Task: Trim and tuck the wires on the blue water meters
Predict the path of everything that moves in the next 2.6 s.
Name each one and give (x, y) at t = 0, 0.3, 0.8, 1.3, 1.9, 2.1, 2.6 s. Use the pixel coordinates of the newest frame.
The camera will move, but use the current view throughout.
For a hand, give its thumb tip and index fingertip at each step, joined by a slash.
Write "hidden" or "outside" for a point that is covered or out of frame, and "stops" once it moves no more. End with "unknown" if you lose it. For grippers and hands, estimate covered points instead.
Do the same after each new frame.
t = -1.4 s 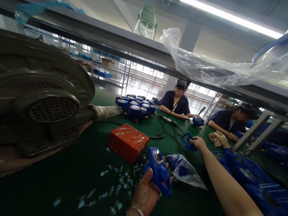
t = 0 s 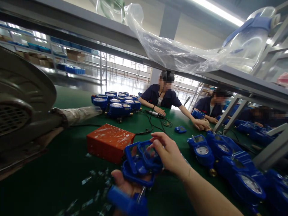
stack of blue meter covers: (142, 162) (149, 168) (152, 167) (141, 168) (134, 163) (135, 164) (134, 187)
narrow blue cover with clear window: (126, 202) outside outside outside stops
small blue meter lid: (180, 130) (179, 128) (178, 127) (183, 140) (213, 192) (213, 192) outside
left hand: (115, 168)/(134, 150) (125, 170)/(141, 152) (125, 172)/(146, 150) (109, 176)/(138, 152) (104, 174)/(129, 150) (108, 172)/(130, 149) outside/(125, 171)
right hand: (154, 137)/(152, 132) (168, 124)/(169, 122) (176, 127)/(177, 125) outside (203, 185)/(196, 163) (216, 205)/(203, 173) outside/(212, 207)

